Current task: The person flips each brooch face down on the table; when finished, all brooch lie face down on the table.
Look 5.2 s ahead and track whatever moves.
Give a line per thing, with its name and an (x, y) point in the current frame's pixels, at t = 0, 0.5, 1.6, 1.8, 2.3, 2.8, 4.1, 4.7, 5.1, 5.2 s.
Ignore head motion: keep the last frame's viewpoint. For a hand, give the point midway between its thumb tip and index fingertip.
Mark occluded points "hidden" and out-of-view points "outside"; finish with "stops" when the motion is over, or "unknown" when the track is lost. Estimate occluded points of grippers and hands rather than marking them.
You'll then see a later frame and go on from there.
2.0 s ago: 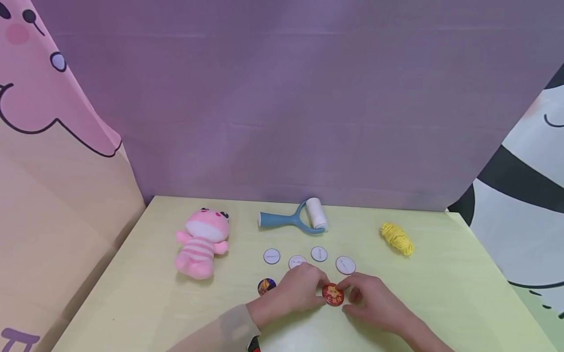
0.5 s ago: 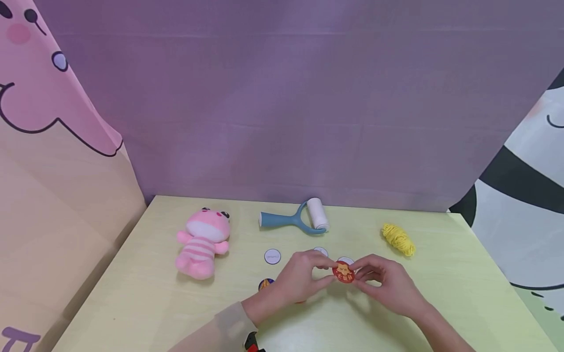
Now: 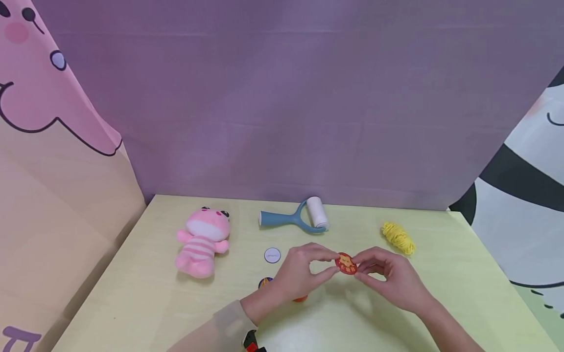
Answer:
red and yellow round brooch: (346, 263) (348, 263) (347, 264) (346, 264) (344, 268) (343, 273) (340, 284) (340, 290) stops
left hand: (349, 260) (347, 254) (349, 257) (351, 261) (350, 266) (348, 270) (348, 281) (346, 287) stops
right hand: (362, 266) (364, 266) (364, 257) (362, 257) (358, 263) (355, 270) (352, 282) (352, 287) stops

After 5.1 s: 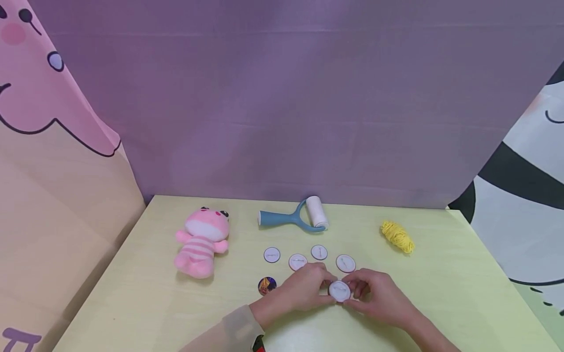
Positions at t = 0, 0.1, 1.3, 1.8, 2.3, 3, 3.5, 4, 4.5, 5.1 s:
orange round brooch: (297, 293) (297, 293) (297, 293) (297, 293) (297, 293) (297, 293) (297, 291) (299, 293) (301, 290) (307, 278)
left hand: (345, 287) (346, 287) (345, 288) (342, 282) (311, 273) (298, 285) (301, 287) (305, 289) (306, 287) (311, 277)
right hand: (351, 290) (350, 290) (350, 291) (350, 290) (338, 280) (316, 286) (315, 289) (314, 291) (317, 289) (324, 279)

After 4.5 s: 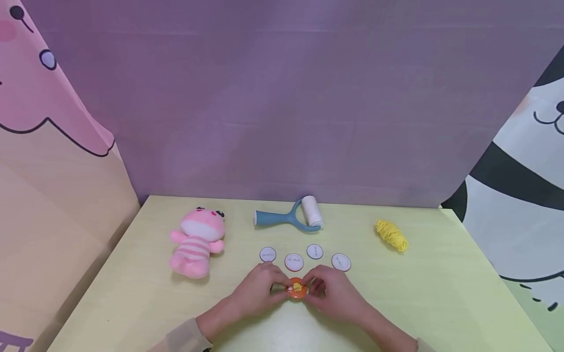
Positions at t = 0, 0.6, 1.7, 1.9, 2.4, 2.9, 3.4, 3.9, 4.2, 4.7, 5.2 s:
orange round brooch: (297, 288) (303, 277) (306, 269) (307, 270) (306, 274) (305, 280) (305, 284) (302, 283) (302, 286) stops
left hand: (302, 286) (307, 276) (309, 263) (310, 262) (312, 270) (313, 277) (312, 280) (311, 281) (310, 284) (313, 288) (308, 287)
right hand: (312, 288) (319, 278) (322, 268) (323, 268) (321, 265) (321, 272) (321, 273) (316, 282) (314, 286) stops

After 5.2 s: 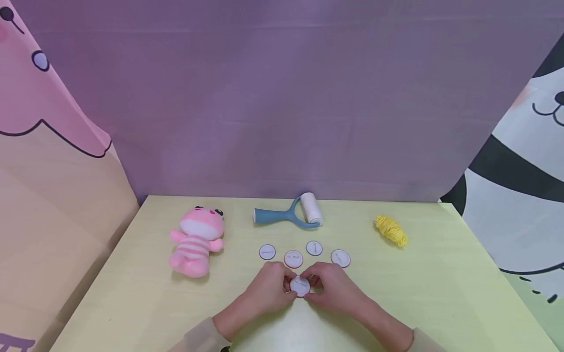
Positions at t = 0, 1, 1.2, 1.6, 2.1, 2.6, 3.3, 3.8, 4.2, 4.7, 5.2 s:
dark blue round brooch: hidden (263, 283) (263, 283) (263, 283) (266, 284) (266, 284) (268, 276) (271, 262) (271, 259) stops
left hand: (308, 283) (274, 277) (271, 281) (272, 280) (275, 280) (276, 280) (278, 274) (278, 262) (278, 258) (277, 255) (277, 252)
right hand: (311, 284) (297, 277) (290, 279) (285, 281) (284, 282) (283, 282) (286, 275) (289, 263) (290, 259) (291, 256) (289, 254)

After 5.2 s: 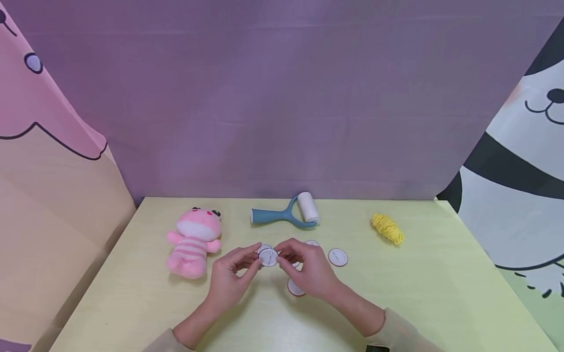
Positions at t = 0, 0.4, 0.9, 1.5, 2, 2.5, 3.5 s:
dark blue round brooch: (268, 257) (269, 260) (268, 265) (268, 270) (266, 274) stops
left hand: (275, 251) (278, 257) (277, 263) (277, 269) (276, 273) stops
right hand: (286, 254) (285, 254) (282, 262) (280, 267) (278, 271) stops

